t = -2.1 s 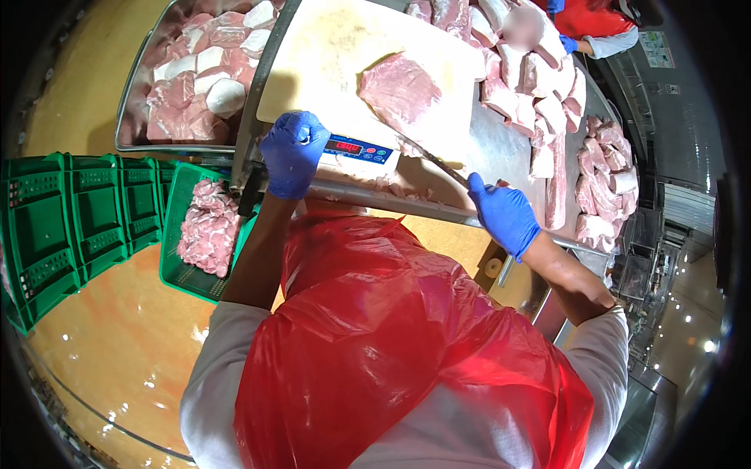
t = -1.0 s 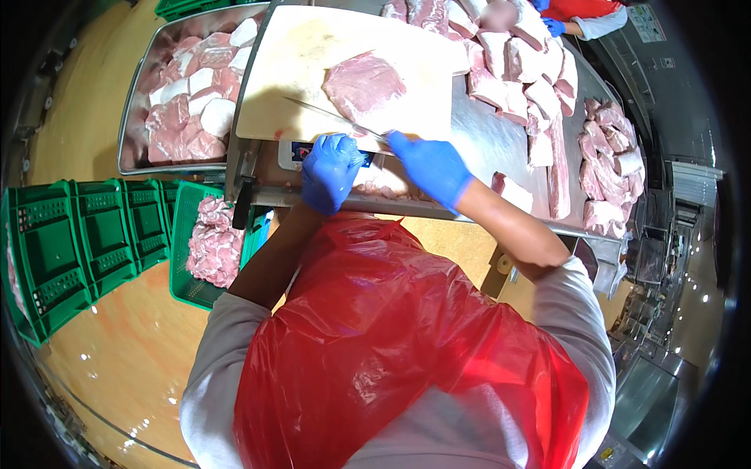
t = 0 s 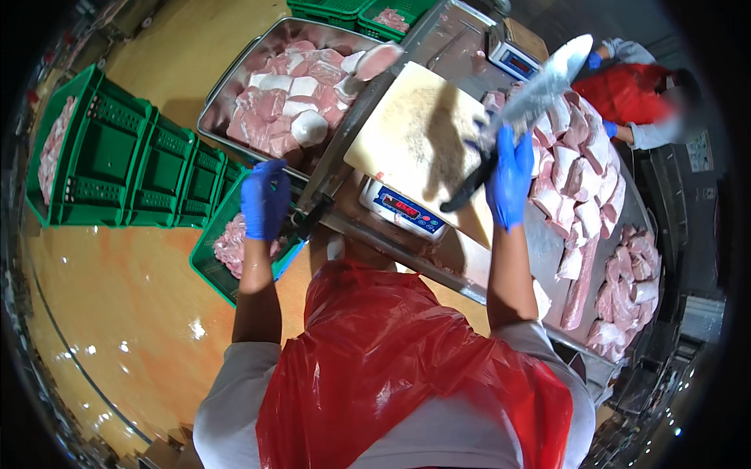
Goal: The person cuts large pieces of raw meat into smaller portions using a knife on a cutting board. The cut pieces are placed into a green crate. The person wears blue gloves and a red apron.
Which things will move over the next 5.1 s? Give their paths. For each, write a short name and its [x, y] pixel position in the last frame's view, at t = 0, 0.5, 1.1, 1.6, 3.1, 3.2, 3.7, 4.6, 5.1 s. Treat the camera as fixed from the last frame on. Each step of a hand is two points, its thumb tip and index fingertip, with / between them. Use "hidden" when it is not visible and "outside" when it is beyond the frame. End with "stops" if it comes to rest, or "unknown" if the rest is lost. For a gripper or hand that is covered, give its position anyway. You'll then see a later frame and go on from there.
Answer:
large knife with black handle: [516, 115] [536, 318] [538, 328] [532, 315] [471, 223] [436, 185] [470, 225] [533, 197] [504, 226]
rounded pork piece with white fat cap: hidden [558, 200] [567, 198] [543, 230] [458, 159] [458, 159] [458, 159] [461, 160] [446, 160]
left hand: [286, 171]/[288, 159] [552, 175]/[558, 152] [563, 202]/[559, 193] [523, 220]/[530, 211] [395, 204]/[393, 197] [397, 205]/[397, 198] [300, 209]/[302, 204] [457, 174]/[455, 139] [407, 180]/[419, 171]
right hand: [505, 129]/[502, 118] [519, 332]/[512, 335] [523, 339]/[517, 342] [516, 328]/[511, 328] [498, 259]/[496, 248] [467, 223]/[465, 211] [492, 264]/[497, 258] [521, 224]/[520, 226] [500, 263]/[504, 266]

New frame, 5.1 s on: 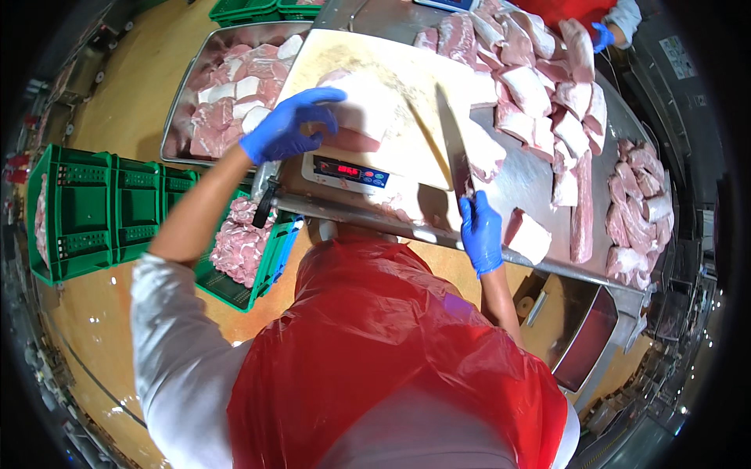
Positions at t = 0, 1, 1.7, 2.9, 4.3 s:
large knife with black handle: [456, 158] [414, 157] [433, 170] [505, 145] [398, 108]
rounded pork piece with white fat cap: [360, 108] [369, 110] [369, 110] [370, 114] [381, 103]
left hand: [323, 141]/[332, 128] [316, 152]/[307, 146] [344, 164]/[328, 158] [377, 104]/[383, 70] [377, 130]/[354, 116]
right hand: [462, 200]/[470, 202] [464, 192]/[458, 182] [478, 194]/[472, 184] [519, 175]/[523, 176] [409, 164]/[413, 152]

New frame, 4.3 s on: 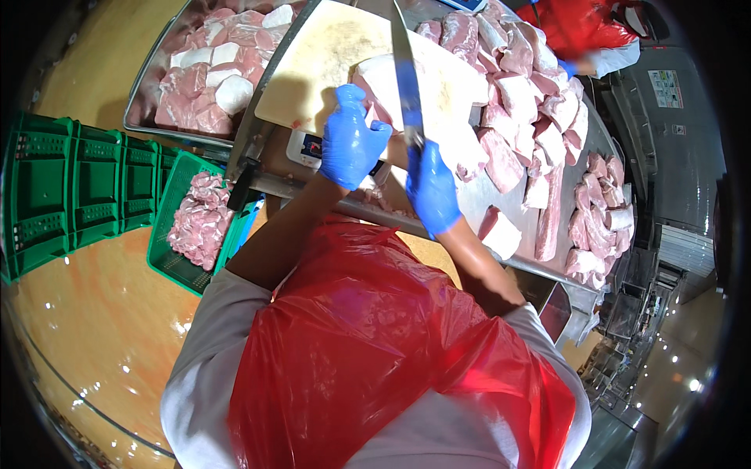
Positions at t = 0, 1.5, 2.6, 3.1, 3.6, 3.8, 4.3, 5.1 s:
large knife with black handle: [410, 100] [532, 149] [478, 110] [351, 86] [459, 140] [432, 96] [383, 125] [500, 116]
left hand: [383, 118]/[361, 100] [406, 87]/[392, 55] [366, 113]/[401, 94] [338, 145]/[340, 136] [372, 140]/[375, 122] [388, 133]/[388, 121] [364, 139]/[363, 131] [263, 61]/[251, 17]
right hand: [412, 158]/[418, 147] [505, 178]/[506, 178] [473, 158]/[480, 156] [384, 127]/[388, 113] [477, 185]/[485, 182] [438, 148]/[447, 142] [413, 167]/[416, 154] [485, 151]/[487, 148]

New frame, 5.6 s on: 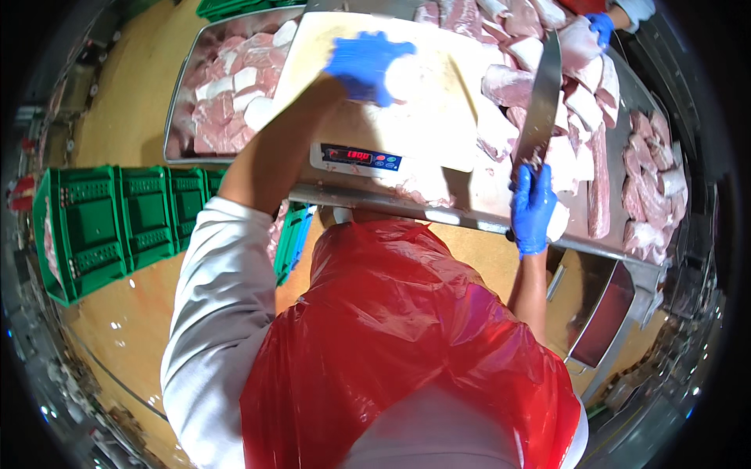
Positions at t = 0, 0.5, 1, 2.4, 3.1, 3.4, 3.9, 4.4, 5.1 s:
large knife with black handle: [537, 123] [575, 230] [554, 262] [297, 76] [363, 101] [377, 114] [468, 94] [431, 139] [396, 158]
oblong pork loin piece with white fat: hidden hidden [494, 117] [363, 91] stops
left hand: [398, 99]/[414, 48] [507, 141]/[522, 129] [499, 130]/[512, 104] [328, 110]/[322, 111] [330, 125]/[322, 115] [320, 133]/[316, 129] [226, 163]/[222, 135] [315, 122]/[316, 108] [341, 146]/[341, 146]
right hand: [522, 169]/[525, 165] [553, 246]/[549, 250] [536, 273]/[531, 276] [330, 100]/[337, 89] [413, 135]/[419, 126] [415, 132]/[411, 118] [466, 134]/[466, 133] [434, 182]/[438, 182] [419, 195]/[426, 190]

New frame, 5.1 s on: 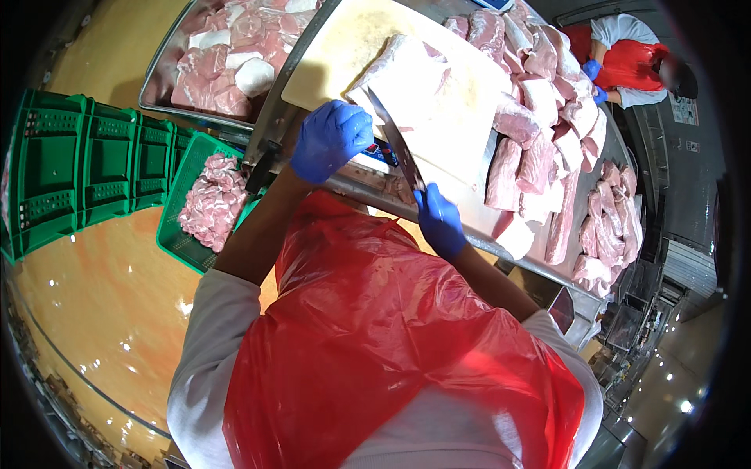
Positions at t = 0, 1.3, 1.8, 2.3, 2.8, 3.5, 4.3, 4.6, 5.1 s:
large knife with black handle: [402, 155] [434, 185] [364, 80] [468, 144] [400, 122] [452, 122] [419, 85] [403, 126] [392, 95]
left hand: [361, 129]/[364, 129] [221, 126]/[219, 119] [223, 116]/[222, 103] [375, 144]/[375, 128] [378, 151]/[380, 141] [342, 58]/[352, 36] [387, 129]/[378, 116] [373, 122]/[370, 122] [373, 121]/[373, 108]
right hand: [415, 196]/[424, 192] [466, 230]/[473, 225] [398, 120]/[406, 113] [493, 182]/[500, 181] [438, 151]/[436, 137] [444, 139]/[429, 138] [431, 129]/[437, 124] [432, 174]/[439, 169] [422, 167]/[428, 148]

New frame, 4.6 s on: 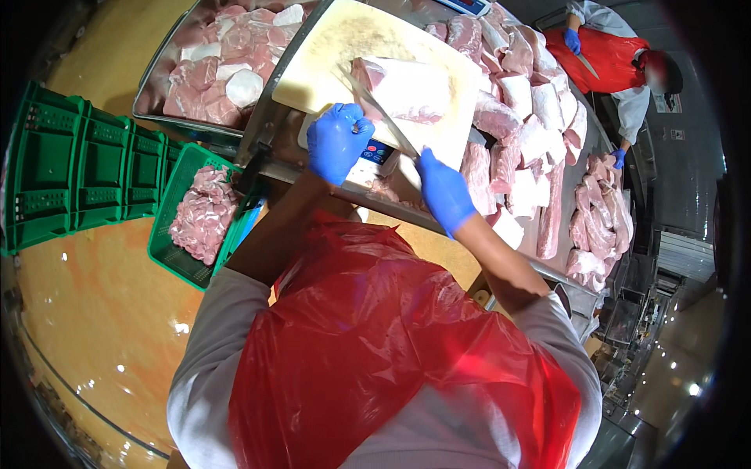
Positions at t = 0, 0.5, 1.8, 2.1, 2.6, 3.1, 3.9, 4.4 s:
large knife with black handle: [390, 123] [379, 92] [466, 80] [384, 69] [462, 179] [382, 105] [379, 109] [474, 123]
left hand: [361, 119]/[359, 120] [361, 117]/[361, 105] [355, 108]/[358, 91] [362, 102]/[361, 97] [327, 97]/[324, 85] [358, 126]/[355, 118] [350, 128]/[351, 115] [195, 211]/[192, 201]
right hand: [419, 168]/[425, 163] [409, 159]/[414, 140] [452, 95]/[451, 97] [387, 111]/[398, 106] [502, 208]/[501, 197] [419, 148]/[420, 132] [415, 159]/[414, 137] [484, 161]/[487, 161]

